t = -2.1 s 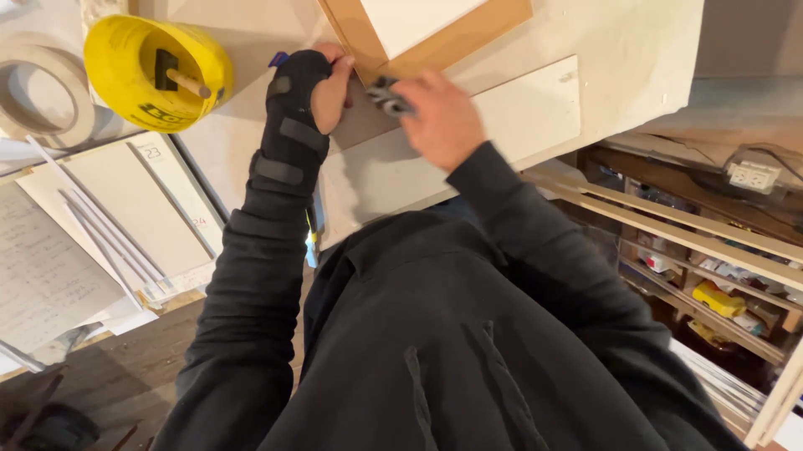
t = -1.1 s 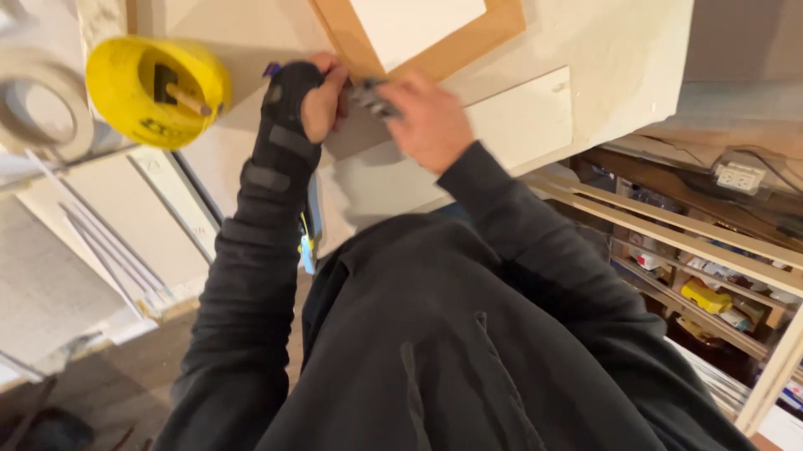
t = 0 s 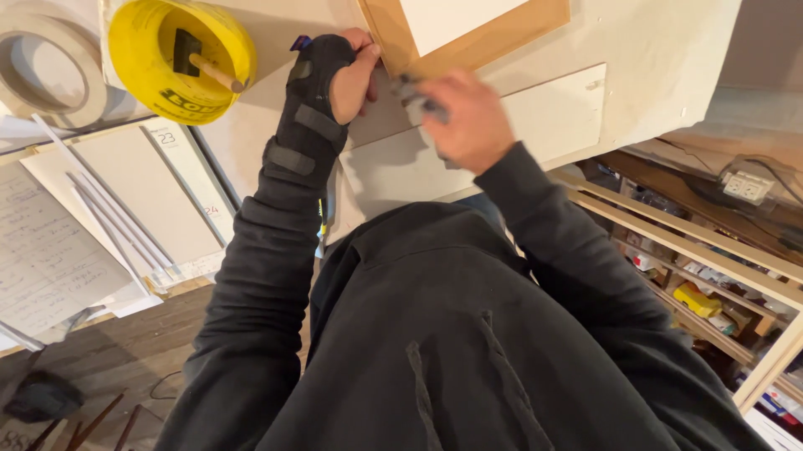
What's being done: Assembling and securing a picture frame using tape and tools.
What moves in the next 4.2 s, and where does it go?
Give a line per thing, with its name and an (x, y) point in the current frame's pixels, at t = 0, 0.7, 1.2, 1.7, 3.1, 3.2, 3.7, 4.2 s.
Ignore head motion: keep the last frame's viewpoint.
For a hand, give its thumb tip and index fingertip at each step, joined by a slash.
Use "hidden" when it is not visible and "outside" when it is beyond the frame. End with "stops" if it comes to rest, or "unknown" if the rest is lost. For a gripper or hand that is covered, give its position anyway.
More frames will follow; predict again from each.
grey cloth: (424, 103) (435, 162) (424, 85) (577, 12) outside stops
taped picture frame: (458, 25) (458, 28) (457, 6) outside outside outside outside outside
left hand: (374, 45)/(381, 64) (374, 47)/(377, 67) (379, 34)/(379, 54) (380, 20)/(384, 37) (389, 24)/(387, 35) (388, 26)/(385, 36) (377, 21)/(380, 44) (384, 41)/(387, 81)
right hand: (427, 118)/(422, 90) (414, 126)/(427, 115) (448, 105)/(428, 76) (578, 24)/outside (610, 22)/outside (610, 24)/outside outside outside

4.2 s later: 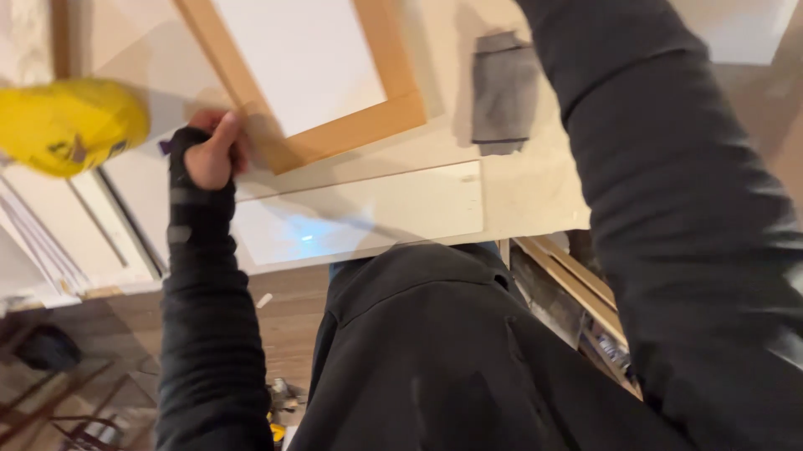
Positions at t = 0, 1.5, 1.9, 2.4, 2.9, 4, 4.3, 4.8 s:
taped picture frame: (305, 63) (265, 81) (272, 92) (280, 110) (261, 120) (276, 122) (279, 122) (292, 113)
small wooden block: hidden (309, 115) (335, 113) (316, 128) (271, 135) (251, 149) stops
left hand: (232, 112)/(240, 145) (228, 159)/(206, 143) (227, 154)/(207, 143) (238, 152)/(216, 131) (238, 150)/(231, 147) (232, 151)/(229, 143) (232, 150)/(232, 144) (240, 131)/(236, 128)
right hand: (492, 2)/outside (318, 143)/(308, 105) (352, 141)/(333, 101) (336, 132)/(313, 123) (293, 143)/(270, 133) (272, 156)/(246, 145) stops

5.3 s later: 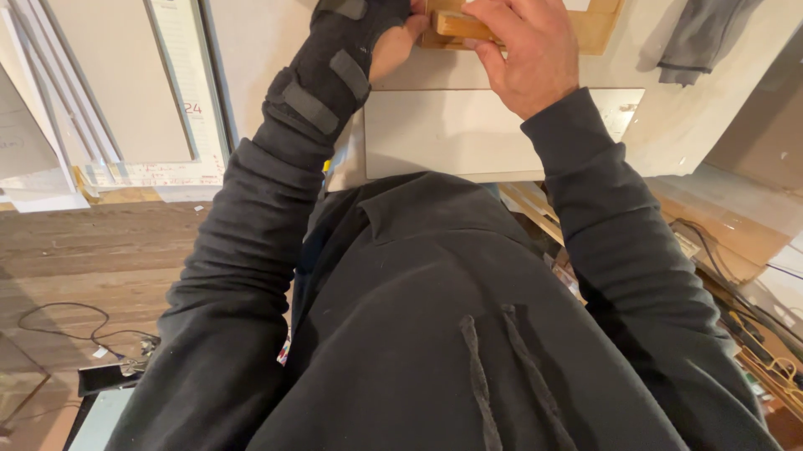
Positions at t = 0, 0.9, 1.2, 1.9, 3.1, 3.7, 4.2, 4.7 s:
taped picture frame: (514, 13) (515, 16) (515, 16) (511, 19) (516, 31) (512, 30) (512, 30) (518, 15)
small wooden block: (465, 25) (466, 37) (467, 42) (462, 40) (469, 66) (519, 114) (537, 59) (553, 63)
left hand: (427, 24)/(419, 22) (429, 6)/(424, 1) (430, 8)/(422, 6) outside/(400, 46) (424, 48)/(411, 44) (503, 128)/(522, 83) (496, 67)/(517, 54) (514, 70)/(542, 54)
right hand: (481, 47)/(479, 18) (479, 53)/(475, 25) (485, 62)/(474, 35) (479, 54)/(473, 29) (465, 83)/(476, 52) (511, 130)/(529, 96) (569, 94)/(593, 76) (567, 78)/(575, 61)

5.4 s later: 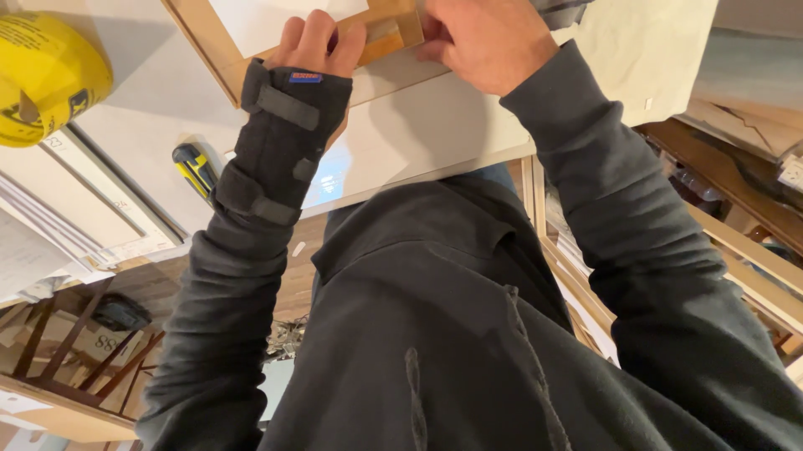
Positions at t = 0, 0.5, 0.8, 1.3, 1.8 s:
small wooden block: (378, 43) (395, 41) (395, 41) (402, 35) (403, 27)
left hand: (335, 66)/(355, 36) (356, 61)/(375, 19) (353, 65)/(374, 14) (357, 61)/(380, 12) (352, 52)/(378, 2)
right hand: (423, 54)/(432, 35) (427, 47)/outside (434, 34)/(428, 8) (438, 25)/(443, 23) (445, 17)/(438, 7)

